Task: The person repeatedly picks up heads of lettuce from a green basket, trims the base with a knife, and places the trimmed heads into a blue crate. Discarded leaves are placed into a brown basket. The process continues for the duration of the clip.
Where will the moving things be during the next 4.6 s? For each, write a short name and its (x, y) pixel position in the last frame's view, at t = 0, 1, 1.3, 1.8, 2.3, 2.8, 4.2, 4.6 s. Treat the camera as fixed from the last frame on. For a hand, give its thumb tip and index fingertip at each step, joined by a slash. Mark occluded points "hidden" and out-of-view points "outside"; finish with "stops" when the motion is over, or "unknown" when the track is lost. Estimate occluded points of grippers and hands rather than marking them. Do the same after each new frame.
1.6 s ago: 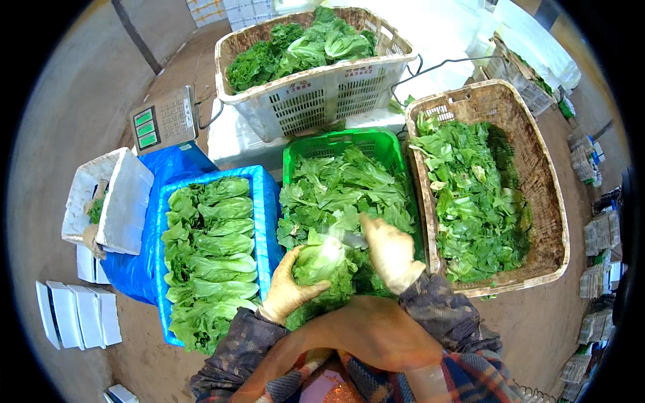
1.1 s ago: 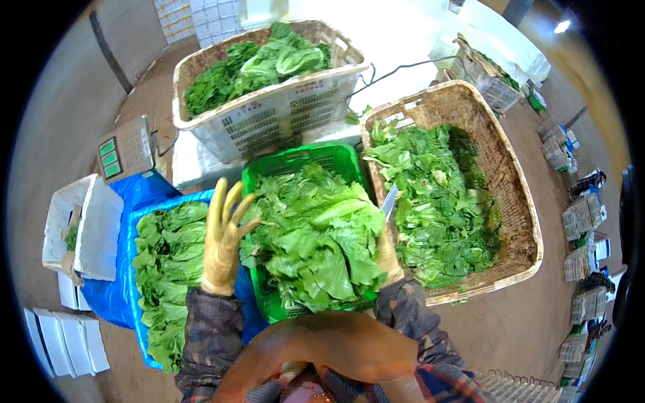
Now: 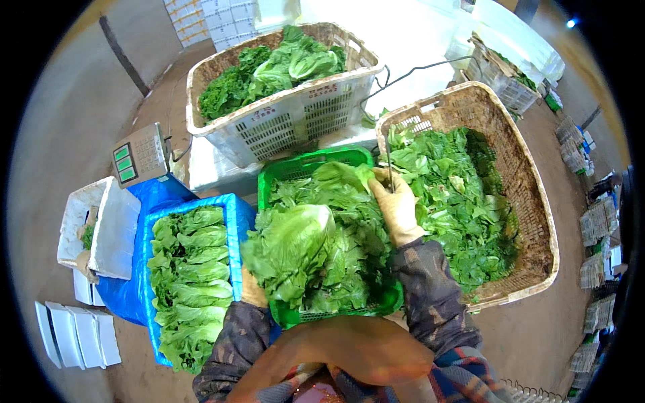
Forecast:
trimming knife: (390, 173) (230, 259) hidden hidden hidden hidden hidden hidden
green lettuce head: (290, 248) (137, 350) (140, 392) (154, 359) (155, 337) (195, 333) hidden hidden
left hand: (263, 255)/(272, 244) (244, 314)/(208, 300) (178, 398)/(152, 392) (205, 370)/(206, 363) (207, 344)/(207, 334) (227, 346)/(228, 341) (383, 225)/(384, 211) (284, 183)/(276, 157)
right hand: (369, 186)/(378, 172) (230, 289)/(215, 266) (212, 349)/(193, 325) (217, 334)/(202, 322) (214, 325)/(203, 312) (207, 335)/(200, 322) (377, 230)/(378, 221) (340, 159)/(335, 154)

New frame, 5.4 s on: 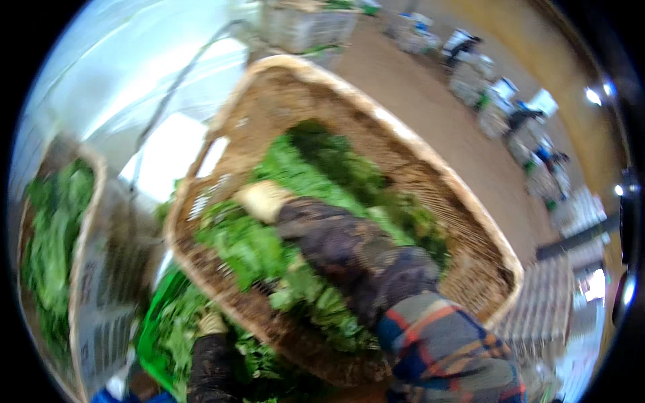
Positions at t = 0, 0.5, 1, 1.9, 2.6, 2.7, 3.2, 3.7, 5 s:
trimming knife: hidden (321, 276) (301, 362) outside outside outside outside outside (324, 362)
green lettuce head: (245, 242) (211, 360) outside outside hidden hidden outside outside hidden
left hand: (233, 321)/(224, 307) (245, 367)/(207, 340) outside outside outside outside outside outside (316, 353)/(301, 356)
right hand: (263, 205)/(255, 201) (297, 297)/(294, 286) outside outside outside outside outside outside (320, 376)/(302, 356)

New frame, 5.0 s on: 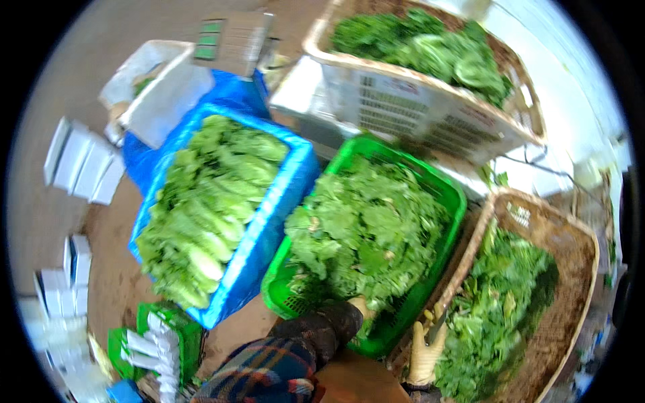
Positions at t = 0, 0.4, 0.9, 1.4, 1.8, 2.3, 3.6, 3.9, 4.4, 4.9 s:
trimming knife: (436, 326) hidden hidden hidden hidden hidden hidden hidden (485, 231) (443, 296)
green lettuce head: hidden (376, 302) (381, 324) (400, 325) (430, 318) (224, 139) (219, 149) (211, 143) stops
green lettuce head: hidden hidden hidden hidden hidden hidden (493, 236) (493, 236) (474, 237) (478, 245)
left hand: (373, 312)/(359, 297) (363, 289)/(368, 260) (349, 305)/(352, 284) (360, 313)/(348, 305) (339, 300)/(345, 260) (220, 193)/(215, 170) (241, 159)/(235, 138) (455, 259)/(480, 241) (452, 271)/(452, 269) (446, 276)/(455, 239)
right hand: (415, 327)/(437, 307) (377, 319)/(399, 289) (404, 320)/(419, 298) (417, 330)/(432, 307) (443, 317)/(458, 296) (246, 143)/(259, 128) (482, 334)/(496, 328) (509, 278)/(520, 268) (492, 249)/(494, 243) (473, 294)/(485, 277)

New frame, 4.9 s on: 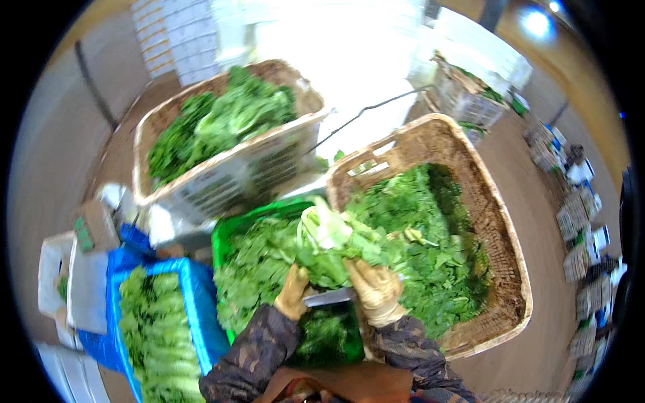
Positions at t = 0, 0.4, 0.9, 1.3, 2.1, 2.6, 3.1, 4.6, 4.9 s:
trimming knife: (331, 297) (304, 316) (303, 310) (302, 304) (380, 267) (290, 296) (261, 281) hidden (351, 206)
green lettuce head: (335, 243) (258, 309) (247, 345) (252, 335) (330, 304) (252, 335) (226, 351) (135, 326) (135, 326)
left hand: (320, 283)/(318, 251) (265, 324)/(250, 300) (252, 352)/(240, 324) (231, 340)/(234, 308) (261, 330)/(253, 303) (273, 350)/(236, 290) (251, 363)/(214, 312) (226, 301)/(216, 290) (276, 296)/(271, 281)
right hand: (361, 277)/(351, 262) (316, 318)/(305, 299) (329, 303)/(326, 290) (285, 310)/(282, 297) (350, 295)/(353, 263) (278, 323)/(274, 283) (245, 304)/(245, 296) (365, 199)/(375, 194) (369, 213)/(368, 208)

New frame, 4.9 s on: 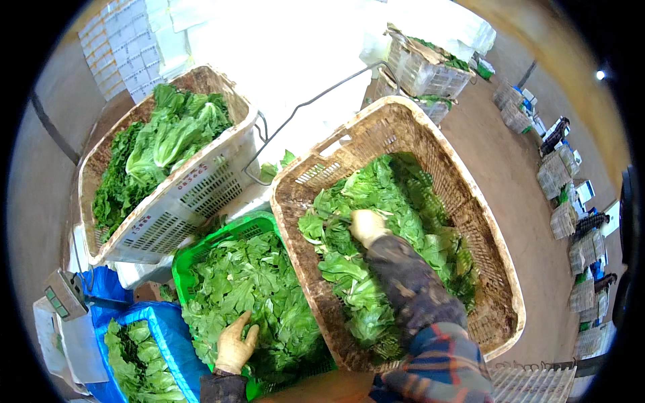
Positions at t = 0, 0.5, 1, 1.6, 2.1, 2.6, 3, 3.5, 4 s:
trimming knife: (338, 219) (283, 362) (239, 355) (270, 357) (295, 366) (295, 339) (229, 330) (289, 334) hidden
green lettuce head: (331, 222) (262, 311) (247, 378) (239, 356) (265, 355) (276, 356) (168, 387) (148, 348) (130, 384)
left hand: (256, 327)/(249, 311) (251, 322)/(244, 298) (243, 384)/(223, 357) (246, 388)/(197, 347) (202, 372)/(199, 361) (281, 398)/(251, 344) (155, 402)/(148, 393) (158, 369)/(146, 363) (125, 384)/(117, 372)
right hand: (358, 227)/(357, 220) (288, 361)/(273, 337) (266, 350)/(245, 333) (254, 375)/(249, 338) (278, 366)/(272, 358) (266, 358)/(263, 342) (225, 348)/(224, 336) (283, 349)/(283, 339) (353, 218)/(363, 202)

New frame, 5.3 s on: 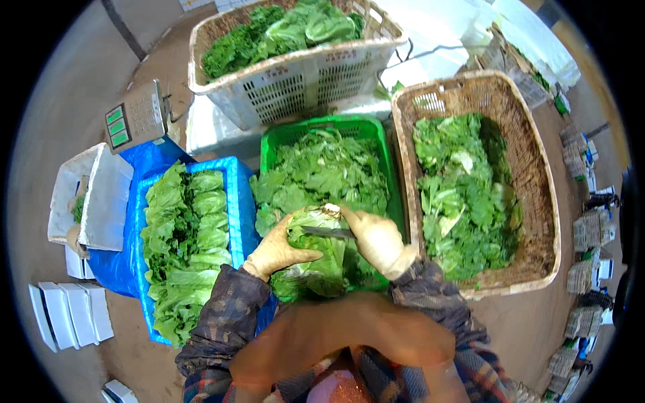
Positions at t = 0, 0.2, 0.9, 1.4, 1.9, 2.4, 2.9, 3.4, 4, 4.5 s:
trimming knife: (329, 233) (350, 223) (403, 197) (424, 196) (448, 195) (434, 223) (408, 192) (273, 190) (419, 180) (453, 172)
green lettuce head: (316, 252) (329, 268) (344, 218) (268, 158) (380, 205) (371, 237) (367, 218) (172, 279) (171, 258) (184, 215)
left hand: (319, 255)/(307, 210) (335, 289)/(327, 238) (319, 233)/(315, 205) (246, 166)/(254, 159) (325, 220)/(329, 206) (346, 166)/(346, 163) (378, 254)/(334, 191) (185, 274)/(167, 271) (164, 273)/(139, 277) (295, 207)/(297, 180)
right hand: (363, 229)/(349, 207) (387, 235)/(381, 219) (396, 212)/(375, 200) (392, 218)/(396, 209) (431, 208)/(412, 191) (420, 231)/(397, 220) (372, 214)/(380, 179) (265, 221)/(258, 194) (407, 196)/(413, 183) (452, 184)/(458, 181)

